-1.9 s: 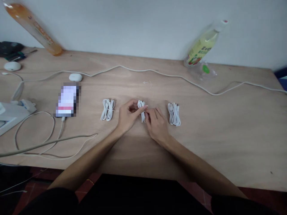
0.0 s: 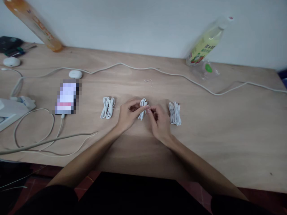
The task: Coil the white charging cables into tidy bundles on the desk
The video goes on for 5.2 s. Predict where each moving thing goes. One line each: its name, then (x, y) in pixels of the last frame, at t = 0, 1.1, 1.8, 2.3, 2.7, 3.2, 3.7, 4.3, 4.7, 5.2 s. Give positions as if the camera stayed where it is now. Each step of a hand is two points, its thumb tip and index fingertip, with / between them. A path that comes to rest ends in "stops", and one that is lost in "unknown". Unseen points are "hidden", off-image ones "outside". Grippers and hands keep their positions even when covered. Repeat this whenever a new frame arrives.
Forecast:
white coiled charging cable: (143, 109) (141, 110) (140, 109) (141, 109) (140, 109) (143, 116) (139, 114) (131, 105) (131, 105) (134, 106)
left hand: (150, 106)/(146, 107) (150, 103)/(143, 108) (149, 104)/(142, 108) (148, 102)/(143, 108) (147, 101)/(151, 103) (149, 105)/(155, 108) (143, 103)/(152, 104) (150, 103)/(143, 111) (149, 105)/(145, 109) (151, 106)/(145, 110)

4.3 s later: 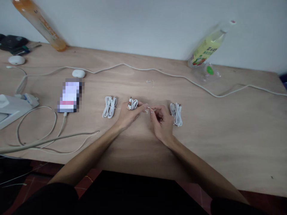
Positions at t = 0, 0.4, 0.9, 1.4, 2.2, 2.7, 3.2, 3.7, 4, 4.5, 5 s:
right hand: (150, 110)/(149, 110) (149, 110)/(148, 114) (148, 110)/(150, 117) (148, 110)/(148, 111) (150, 109)/(147, 111) (149, 109)/(147, 111) (149, 110)/(147, 110) (150, 110)/(148, 113) (151, 110)/(150, 114) (150, 110)/(148, 111) (150, 110)/(147, 111)

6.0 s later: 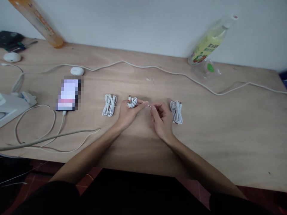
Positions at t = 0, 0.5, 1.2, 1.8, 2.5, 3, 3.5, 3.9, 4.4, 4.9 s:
white coiled charging cable: (132, 102) (133, 102) (137, 104) (140, 105) (141, 105) (141, 106) (141, 105) (139, 104) stops
left hand: (151, 101)/(146, 106) (153, 101)/(148, 107) (154, 102)/(147, 110) (149, 104)/(144, 109) (148, 104)/(143, 109) stops

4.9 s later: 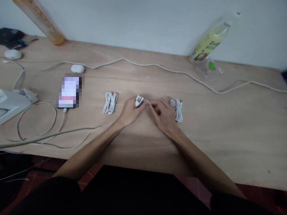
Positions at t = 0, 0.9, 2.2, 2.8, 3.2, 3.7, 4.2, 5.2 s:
white coiled charging cable: (139, 102) (137, 101) (137, 101) (137, 101) (134, 99) (131, 97) (132, 102) (131, 101)
left hand: (147, 101)/(142, 107) (148, 101)/(146, 105) (148, 101)/(146, 105) (151, 102)/(147, 106) (148, 99)/(146, 102) (140, 91)/(143, 97) (132, 87)/(142, 90) (131, 88)/(141, 89)
right hand: (149, 105)/(148, 107) (150, 105)/(147, 105) (150, 104)/(149, 107) (148, 104)/(150, 109) (149, 102)/(150, 108) (153, 105)/(156, 111) (157, 107)/(154, 104) (150, 108)/(146, 108)

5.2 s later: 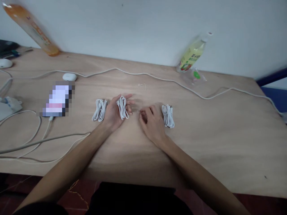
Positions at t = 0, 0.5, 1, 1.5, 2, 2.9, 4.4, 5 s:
white coiled charging cable: (122, 107) (124, 108) (129, 110) (135, 122) (136, 123) stops
left hand: (122, 95)/(132, 96) (123, 98)/(132, 96) (127, 97)/(137, 97) (137, 114)/(142, 105) (135, 116)/(140, 108) (139, 118)/(141, 120) (138, 118)/(139, 120) (136, 116)/(139, 119)
right hand: (142, 115)/(139, 115) (146, 116)/(138, 115) (145, 112)/(139, 113) (137, 118)/(138, 121) (137, 119)/(141, 125) (136, 117)/(137, 123) (137, 117)/(135, 122) (137, 117)/(136, 125)

